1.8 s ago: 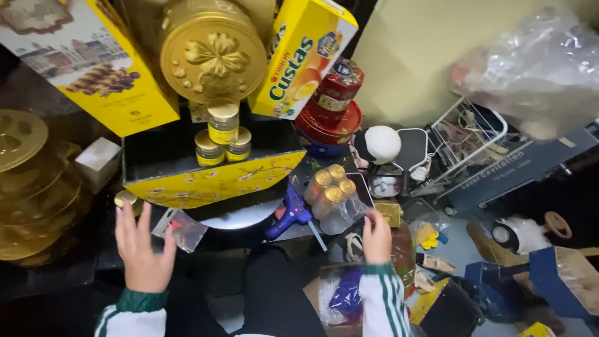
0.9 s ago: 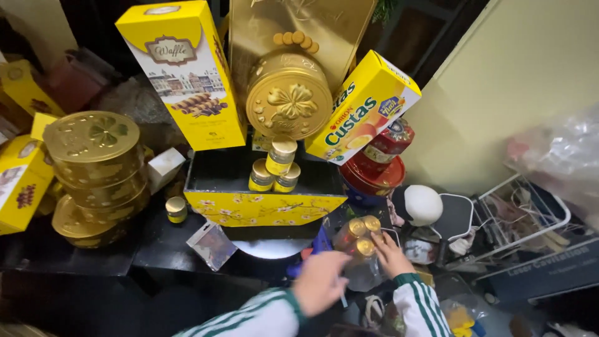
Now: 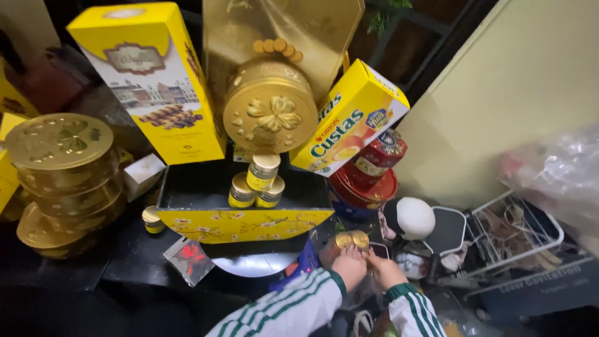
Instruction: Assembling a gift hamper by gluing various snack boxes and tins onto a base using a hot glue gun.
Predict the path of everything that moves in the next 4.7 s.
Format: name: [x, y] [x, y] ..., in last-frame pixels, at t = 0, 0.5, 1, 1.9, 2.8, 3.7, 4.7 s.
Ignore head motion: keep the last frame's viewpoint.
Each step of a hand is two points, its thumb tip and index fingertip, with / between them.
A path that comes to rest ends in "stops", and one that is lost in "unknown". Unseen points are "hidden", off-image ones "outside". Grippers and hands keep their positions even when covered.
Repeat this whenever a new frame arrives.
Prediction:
gold Pepsi can: [345, 268] [345, 268] [345, 268] hidden [333, 273] [268, 282] [264, 283]
gold Pepsi can: [367, 263] [367, 263] [367, 263] hidden [358, 280] [330, 218] [306, 191]
clear plastic can wrapping: [341, 256] [361, 279] [356, 274] [349, 276] [362, 277] stops
left hand: [362, 264]/[364, 252] [346, 265]/[355, 253] [337, 245]/[339, 246] [353, 294]/[358, 268] [338, 278]/[334, 242] [270, 269]/[276, 244] [266, 269]/[272, 242]
right hand: [370, 267]/[359, 250] [376, 258]/[374, 257] [374, 243]/[371, 246] [356, 268]/[356, 254] [350, 290]/[364, 265] [335, 223]/[370, 197] [308, 186]/[338, 182]

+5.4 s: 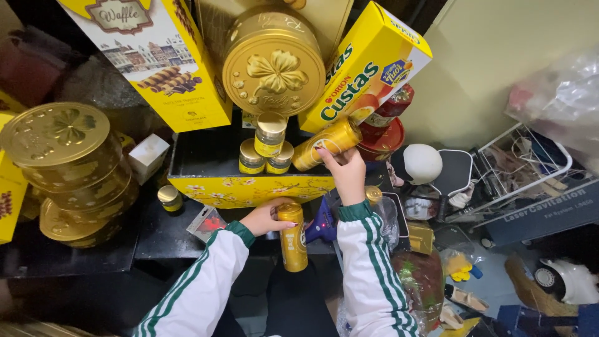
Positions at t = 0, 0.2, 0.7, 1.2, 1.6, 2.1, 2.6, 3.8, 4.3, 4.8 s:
gold Pepsi can: [292, 237] [291, 237] [168, 147] [199, 139] [203, 144] stops
left hand: [292, 226]/[293, 202] [289, 230]/[287, 200] [160, 141]/[111, 119] [197, 133]/[164, 105] [190, 142]/[169, 117] [231, 146]/[177, 134] [218, 151]/[189, 138] [203, 151]/[188, 140] [217, 159]/[191, 143] [219, 161]/[189, 146]
right hand: [317, 149]/[337, 141] [320, 151]/[339, 141] [320, 149]/[340, 141] [319, 147]/[338, 139] [319, 146]/[339, 139] [321, 146]/[339, 139] [321, 145]/[338, 140] [325, 146]/[338, 141] [325, 148]/[346, 139] [327, 147]/[350, 137]

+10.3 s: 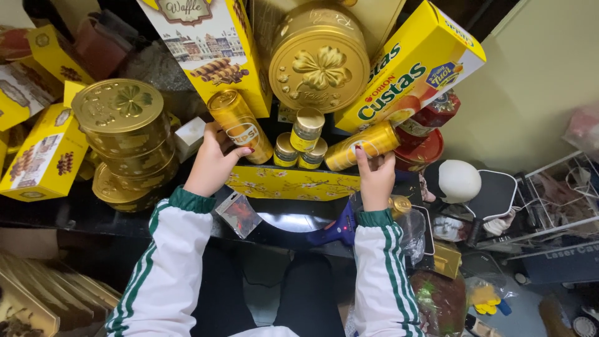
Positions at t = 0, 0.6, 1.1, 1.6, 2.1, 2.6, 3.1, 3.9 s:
right hand: [358, 149]/[381, 146] [358, 148]/[381, 145] [359, 148]/[380, 145] [359, 148]/[381, 145] [357, 146]/[381, 139] [352, 150]/[384, 141] [371, 222]/[370, 223] [325, 221]/[321, 240]

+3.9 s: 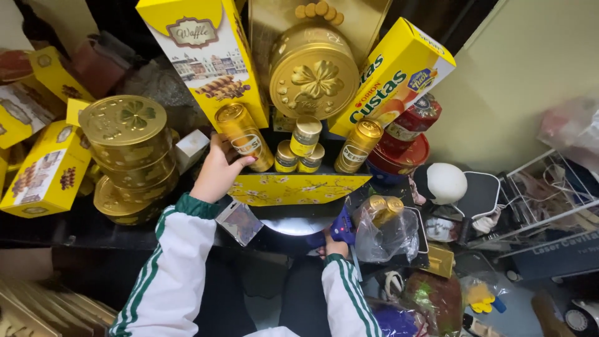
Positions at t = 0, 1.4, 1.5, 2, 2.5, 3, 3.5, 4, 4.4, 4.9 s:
gold Pepsi can: [244, 138] [241, 138] [239, 140] [215, 138] [222, 150] [229, 153] stops
blue hot glue gun: [341, 229] [367, 251] [357, 231] [326, 186] [326, 203] [329, 207] stops
left hand: [254, 155]/[231, 132] [258, 149]/[232, 131] [255, 151]/[230, 133] [222, 140]/[210, 132] [212, 147]/[228, 137] [217, 150]/[230, 138] [219, 150]/[230, 140] stops
right hand: [324, 226]/[321, 245] [357, 283]/[337, 273] [352, 257]/[331, 254] [321, 210]/[314, 205] [315, 227]/[309, 214] [318, 230]/[311, 226] [316, 229]/[310, 227] [320, 231]/[311, 232] [320, 230]/[313, 228] [320, 230]/[314, 227]

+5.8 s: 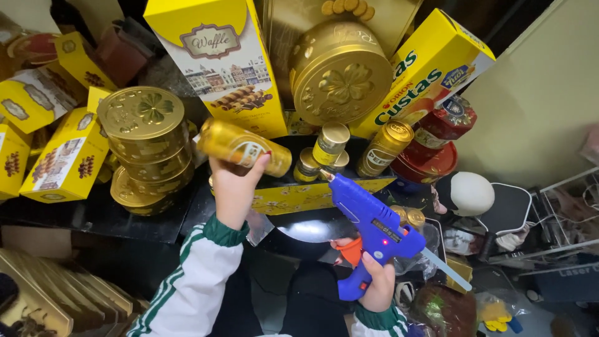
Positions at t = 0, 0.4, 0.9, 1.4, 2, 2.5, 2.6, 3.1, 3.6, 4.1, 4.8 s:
gold Pepsi can: [245, 148] [258, 147] [262, 148] [264, 150] [264, 149] [264, 149] stops
blue hot glue gun: [378, 227] [383, 229] [383, 231] [382, 230] [377, 230] [355, 227] [349, 225] [333, 226] [321, 233] stops
left hand: [266, 158]/[229, 141] [279, 159]/[245, 139] [283, 163]/[252, 141] [283, 167]/[250, 138] [283, 167]/[252, 138] [282, 168]/[252, 139] [282, 167]/[248, 136] [276, 167]/[245, 139] [276, 169]/[247, 137] stops
right hand: [364, 253]/[352, 239] [368, 255]/[354, 239] [371, 256]/[369, 240] [368, 256]/[363, 237] [365, 255]/[355, 237] [344, 251]/[352, 237] [338, 249]/[343, 231] [319, 247]/[322, 239] [305, 253]/[321, 247] [304, 253]/[319, 241] [304, 251]/[320, 242]

